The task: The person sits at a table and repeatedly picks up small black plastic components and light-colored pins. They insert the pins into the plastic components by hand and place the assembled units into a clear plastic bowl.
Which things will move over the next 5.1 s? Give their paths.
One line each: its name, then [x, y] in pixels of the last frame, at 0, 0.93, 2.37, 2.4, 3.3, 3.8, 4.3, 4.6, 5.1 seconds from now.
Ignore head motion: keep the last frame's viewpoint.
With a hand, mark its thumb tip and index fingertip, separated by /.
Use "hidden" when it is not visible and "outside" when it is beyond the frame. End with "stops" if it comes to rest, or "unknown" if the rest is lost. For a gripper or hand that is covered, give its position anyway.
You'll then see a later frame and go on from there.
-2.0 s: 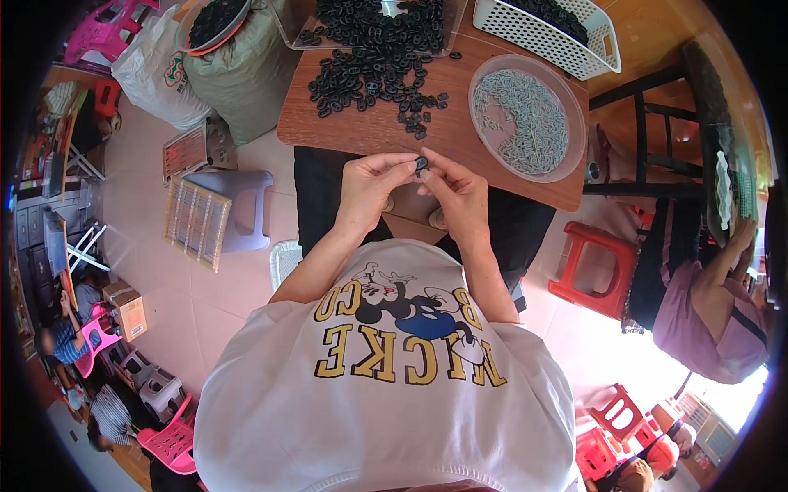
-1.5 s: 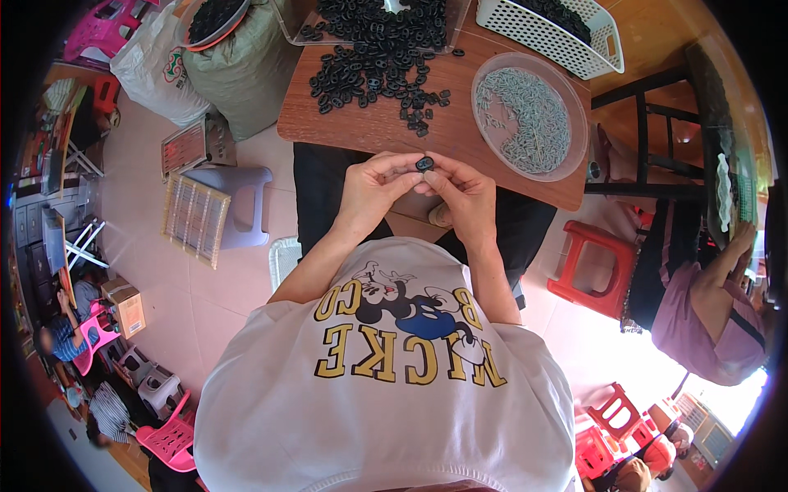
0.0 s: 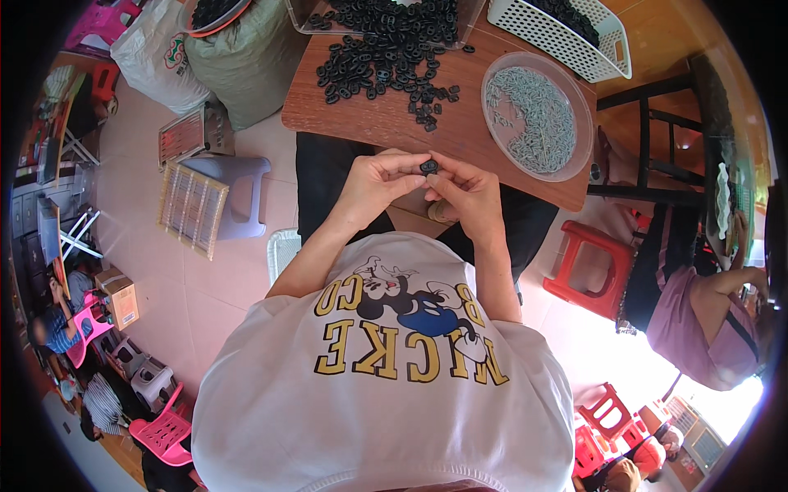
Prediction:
black plastic buckle piece: [428, 167] [430, 166] [490, 101] [531, 81] hidden hidden hidden hidden hidden
black plastic buckle piece: hidden hidden hidden hidden hidden [432, 125] [439, 149] [468, 146] [491, 167]
left hand: [418, 181]/[426, 157] [420, 181]/[428, 157] [396, 155]/[399, 139] [392, 155]/[396, 140] [392, 188]/[397, 179] [402, 136]/[411, 132] [432, 150]/[438, 140] [463, 141]/[467, 134] [482, 153]/[485, 153]
right hand: [431, 179]/[432, 155] [436, 177]/[434, 158] [484, 128]/[488, 112] [530, 104]/[539, 88] [444, 112]/[447, 105] [440, 138]/[444, 127] [446, 158]/[450, 148] [472, 157]/[473, 148] [499, 172]/[507, 158]

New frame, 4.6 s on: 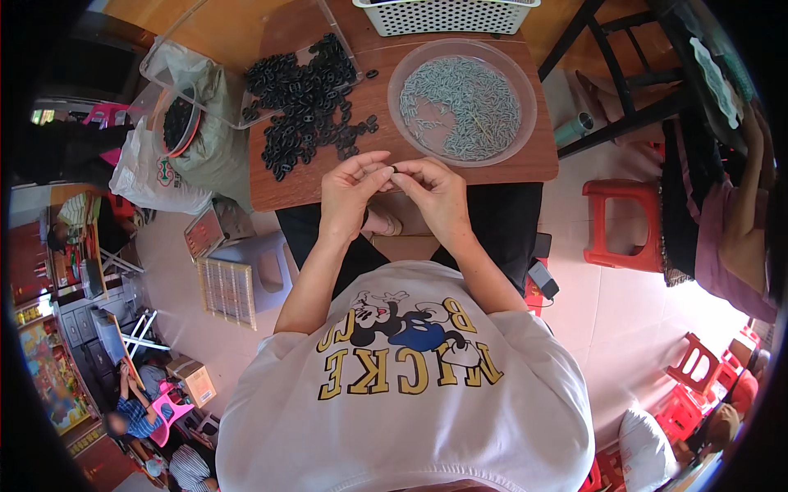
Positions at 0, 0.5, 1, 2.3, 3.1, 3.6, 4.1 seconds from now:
black plastic buckle piece: [393, 170] [419, 180] [457, 163] [390, 169] [374, 171] [372, 180] [372, 190]
small silver metal pin: hidden hidden hidden hidden [369, 179] [366, 183] [368, 199]
left hand: [384, 169]/[389, 158] [407, 171]/[414, 168] [427, 144]/[426, 137] [353, 171]/[357, 164] [358, 175]/[360, 164] [357, 183]/[358, 175] [358, 193]/[358, 181]
right hand: [400, 179]/[399, 170] [426, 183]/[425, 166] [461, 170]/[460, 161] [394, 175]/[391, 158] [377, 178]/[376, 164] [374, 187]/[375, 177] [372, 197]/[374, 190]

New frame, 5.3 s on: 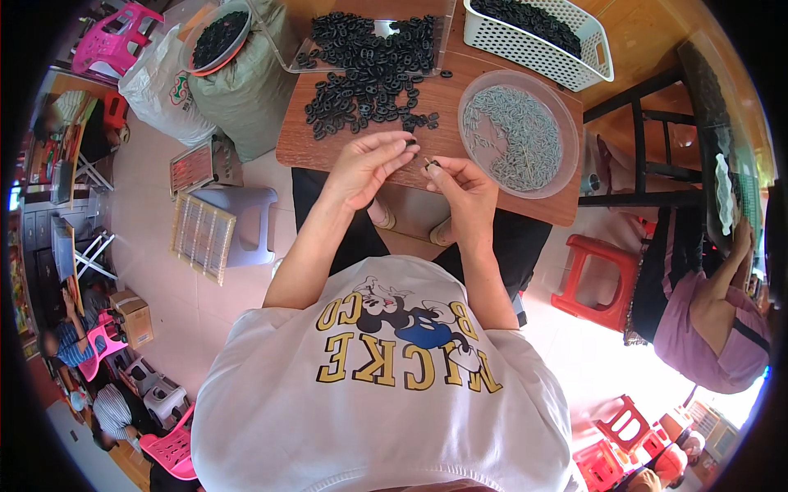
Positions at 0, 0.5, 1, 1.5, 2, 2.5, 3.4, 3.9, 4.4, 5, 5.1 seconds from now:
black plastic buckle piece: [433, 164] [425, 166] [422, 169] [421, 172] [417, 176] [420, 176] [426, 183] stops
black plastic oval ring: [411, 144] [416, 156] [420, 164] [421, 171] [417, 176] [420, 176] hidden hidden hidden hidden hidden
left hand: [397, 143]/[406, 134] [402, 161]/[409, 147] [409, 172]/[412, 158] [409, 177]/[414, 165] [403, 177]/[410, 169] [409, 179]/[414, 169] [412, 196]/[421, 173] [410, 193]/[418, 179] [406, 191]/[415, 176] [413, 200]/[417, 176] [412, 201]/[417, 178]
right hand: [433, 170]/[434, 161] [425, 173]/[426, 166] [424, 176]/[426, 163] [421, 186]/[424, 161] [422, 188]/[422, 164] [425, 188]/[424, 165] [429, 193]/[429, 174] [429, 188]/[426, 181] [423, 194]/[425, 175] [425, 200]/[431, 175] [425, 202]/[431, 177]

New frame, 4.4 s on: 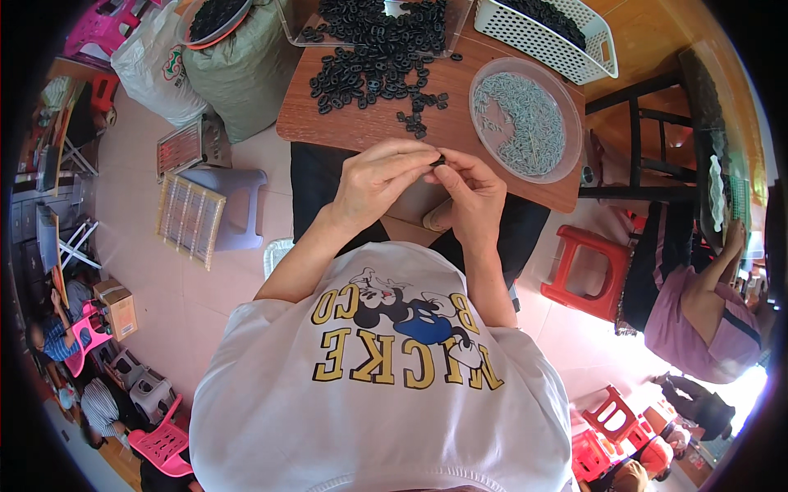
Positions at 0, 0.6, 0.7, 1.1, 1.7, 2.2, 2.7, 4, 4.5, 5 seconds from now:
black plastic buckle piece: [438, 160] [438, 162] [439, 164] [442, 169] [444, 164] [426, 154] outside hidden hidden hidden
left hand: [420, 167]/[431, 152] [427, 177]/[434, 152] [427, 177]/[434, 154] [428, 179]/[432, 159] [429, 171]/[435, 156] [414, 155]/[414, 144] [385, 182]/[391, 174] [444, 117]/[444, 109] [498, 116]/[502, 112] [507, 108]/[508, 104]
right hand: [438, 171]/[439, 152] [440, 177]/[446, 152] [440, 179]/[446, 155] [442, 184]/[447, 161] [443, 176]/[447, 156] [426, 165]/[431, 142] [607, 9]/[622, 3] [437, 172]/[440, 168] [476, 224]/[480, 220] [497, 207]/[498, 196]

